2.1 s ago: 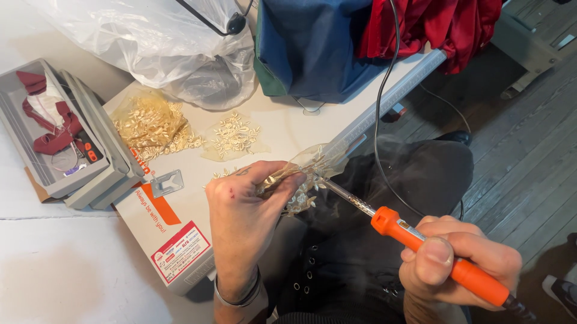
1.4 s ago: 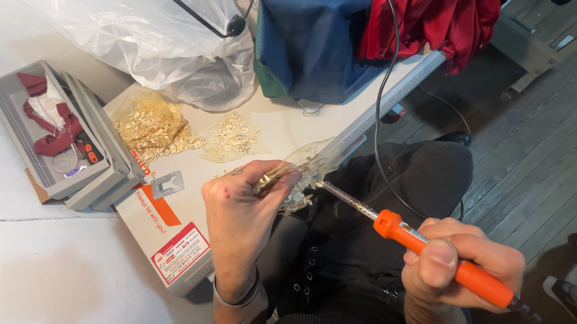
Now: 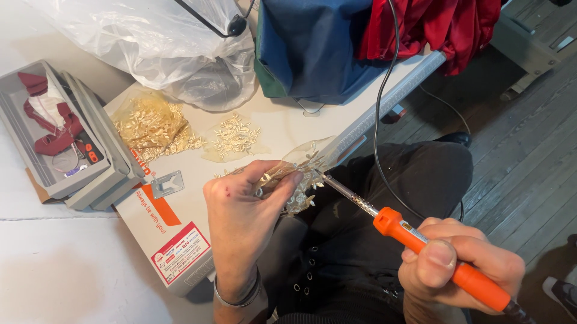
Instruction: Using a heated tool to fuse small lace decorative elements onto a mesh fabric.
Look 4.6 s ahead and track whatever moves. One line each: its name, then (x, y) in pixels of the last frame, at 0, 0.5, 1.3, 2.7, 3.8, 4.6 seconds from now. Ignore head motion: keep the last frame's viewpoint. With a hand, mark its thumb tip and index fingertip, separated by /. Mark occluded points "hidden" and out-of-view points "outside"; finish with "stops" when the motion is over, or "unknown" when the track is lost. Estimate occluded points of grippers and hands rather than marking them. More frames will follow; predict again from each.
orange soldering iron: (412, 238) (414, 243) (409, 237) (417, 257) (408, 241) (403, 240)
right hand: (442, 245)/(462, 239) (443, 249)/(463, 243) (439, 243)/(458, 238) (447, 266)/(468, 258) (436, 243)/(454, 241) (432, 243)/(449, 238)

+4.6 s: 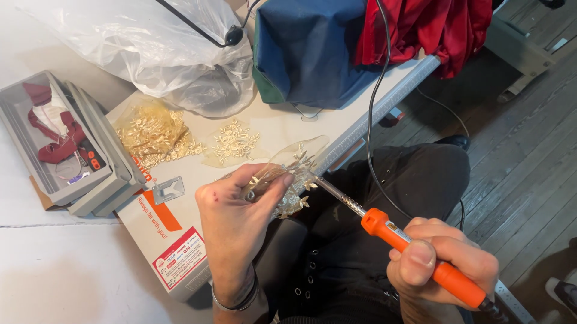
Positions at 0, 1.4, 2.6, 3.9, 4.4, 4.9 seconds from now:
orange soldering iron: (398, 239) (427, 251) (432, 243) (413, 245) (404, 241) (400, 235)
gold leaf lace on mesh: (286, 178) (283, 176) (280, 184) (274, 176) (277, 180) (277, 181)
left hand: (286, 176)/(277, 167) (281, 174)/(275, 167) (280, 182)/(276, 174) (271, 159)/(275, 157) (274, 163)/(277, 161) (274, 164)/(279, 161)
right hand: (425, 241)/(443, 237) (473, 250)/(478, 248) (478, 243)/(480, 242) (451, 240)/(461, 240) (441, 236)/(454, 234) (436, 234)/(450, 228)

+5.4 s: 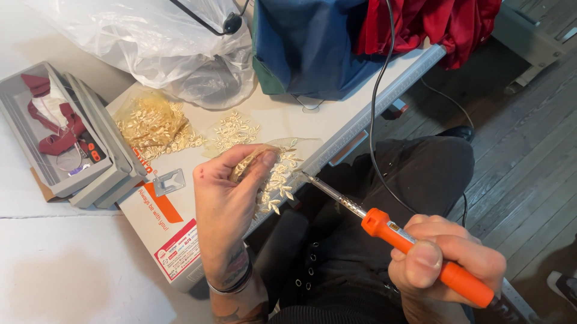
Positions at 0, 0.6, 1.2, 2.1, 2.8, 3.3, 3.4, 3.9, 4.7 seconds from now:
orange soldering iron: (399, 238) (382, 259) (366, 271) (394, 262) (394, 268) (408, 261) (410, 260) (407, 253) (403, 251)
gold leaf lace on mesh: (275, 173) (274, 172) (273, 172) (277, 178) (275, 178) (278, 182) stops
left hand: (271, 155)/(275, 152) (270, 155)/(274, 151) (268, 152)/(272, 152) (271, 162)/(276, 157) (269, 162)/(273, 157) (276, 167)/(277, 162) stops
right hand: (428, 245)/(449, 233) (395, 265)/(424, 263) (378, 282)/(398, 276) (419, 269)/(445, 263) (420, 272)/(447, 269) (442, 262)/(458, 263) (443, 267)/(458, 262) (441, 260)/(460, 251) (434, 257)/(455, 245)

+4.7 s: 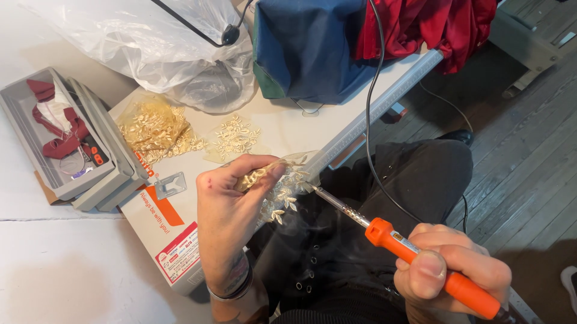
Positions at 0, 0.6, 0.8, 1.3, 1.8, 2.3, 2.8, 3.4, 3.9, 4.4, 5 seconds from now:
orange soldering iron: (403, 250) (403, 253) (403, 253) (424, 265) (410, 259) (406, 257) (405, 261) (409, 255) (444, 267) (414, 250) (409, 247)
gold leaf lace on mesh: (281, 183) (282, 182) (282, 182) (282, 183) (286, 186) (285, 187) (284, 187) (286, 187) (284, 188) (286, 193) (287, 196)
left hand: (281, 168)/(279, 163) (283, 168)/(282, 164) (282, 168)/(282, 164) (281, 170)/(281, 164) (286, 174)/(286, 168) (283, 175)/(285, 169) (282, 175)/(283, 169) (285, 174)/(285, 168) (283, 173)/(278, 170) (288, 179)/(284, 178) (290, 183)/(286, 180)
right hand: (433, 256)/(454, 245) (430, 261)/(452, 252) (429, 260)/(452, 250) (451, 257)/(474, 262) (444, 265)/(462, 258) (435, 264)/(455, 256) (436, 269)/(453, 261) (436, 262)/(455, 257) (491, 267)/(499, 264) (446, 260)/(468, 246) (440, 254)/(463, 243)

